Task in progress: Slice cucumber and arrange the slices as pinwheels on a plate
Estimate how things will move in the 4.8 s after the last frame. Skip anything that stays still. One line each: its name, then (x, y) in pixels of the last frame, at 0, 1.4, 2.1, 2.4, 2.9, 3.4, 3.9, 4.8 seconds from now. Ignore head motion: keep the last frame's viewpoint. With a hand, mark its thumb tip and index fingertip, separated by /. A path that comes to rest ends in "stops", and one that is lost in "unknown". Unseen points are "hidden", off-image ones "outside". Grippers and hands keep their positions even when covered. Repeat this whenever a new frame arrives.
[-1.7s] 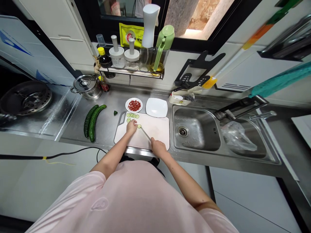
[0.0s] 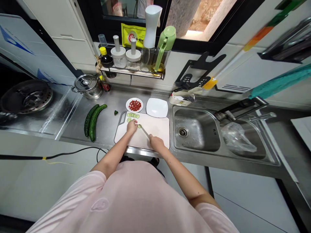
kitchen knife: (147, 135) (147, 135) (148, 135) (147, 134) (148, 134) (148, 135) (148, 136) (155, 134)
right hand: (153, 140)/(151, 139) (152, 141)/(151, 139) (153, 141)/(151, 139) (153, 141)/(151, 139) (153, 142)/(151, 139) (154, 142)/(152, 139) (155, 144)/(153, 142) (159, 141)/(159, 141)

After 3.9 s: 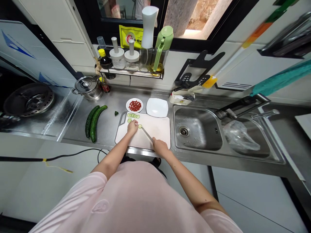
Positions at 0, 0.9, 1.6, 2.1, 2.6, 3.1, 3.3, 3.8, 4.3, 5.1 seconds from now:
kitchen knife: (149, 136) (156, 134) (157, 132) (157, 132) (157, 133) (157, 132) (157, 132) (157, 132) (157, 132) (150, 136)
round cucumber slice: (140, 126) (140, 126) (130, 122) (127, 123) (127, 124) hidden hidden hidden (129, 122) hidden
round cucumber slice: (138, 116) (138, 116) (138, 116) (138, 116) (138, 116) (138, 116) (138, 116) (138, 116) (141, 125) (140, 128)
left hand: (137, 125)/(138, 124) (140, 127)/(139, 125) (132, 123)/(131, 123) (128, 123)/(128, 122) (128, 123)/(128, 122) (132, 121)/(132, 118) (137, 119)/(137, 115) (138, 118)/(139, 116) (141, 123)/(142, 124) (139, 126)/(139, 124)
right hand: (155, 144)/(154, 142) (160, 141)/(160, 141) (160, 139)/(160, 139) (160, 139)/(160, 139) (160, 139)/(160, 139) (160, 139)/(160, 139) (160, 139)/(160, 139) (160, 138)/(160, 139) (160, 138)/(160, 138) (154, 142)/(155, 142)

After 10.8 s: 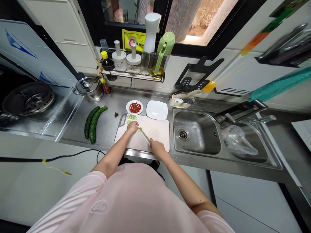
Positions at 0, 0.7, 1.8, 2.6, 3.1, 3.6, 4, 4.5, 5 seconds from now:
kitchen knife: (147, 138) (147, 138) (148, 139) (154, 135) (155, 132) stops
round cucumber slice: (140, 129) (140, 129) (140, 129) (140, 129) (140, 129) (134, 129) (126, 126) (126, 127) hidden
left hand: (138, 128)/(138, 126) (138, 128)/(138, 126) (138, 127)/(138, 126) (139, 129)/(139, 126) (139, 129)/(139, 128) (136, 129)/(135, 129) (127, 127)/(127, 125) (126, 127)/(127, 126) (129, 124)/(129, 122)
right hand: (153, 145)/(151, 143) (153, 145)/(151, 143) (155, 149)/(153, 146) (158, 143)/(158, 143) (158, 139)/(158, 139) stops

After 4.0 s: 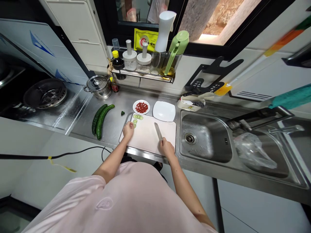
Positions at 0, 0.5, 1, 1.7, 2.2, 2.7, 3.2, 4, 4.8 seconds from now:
kitchen knife: (159, 133) (159, 134) (159, 133) (159, 133) (159, 133) (159, 133) (159, 133) (154, 139) (155, 139)
round cucumber slice: (141, 118) (141, 118) (141, 118) (141, 118) (141, 118) (146, 128) stops
left hand: (133, 126)/(133, 125) (132, 126)/(133, 125) (135, 123)/(135, 121) (141, 120)/(141, 117) (140, 119)/(140, 117) (146, 125)/(148, 126) (146, 125)/(147, 124) stops

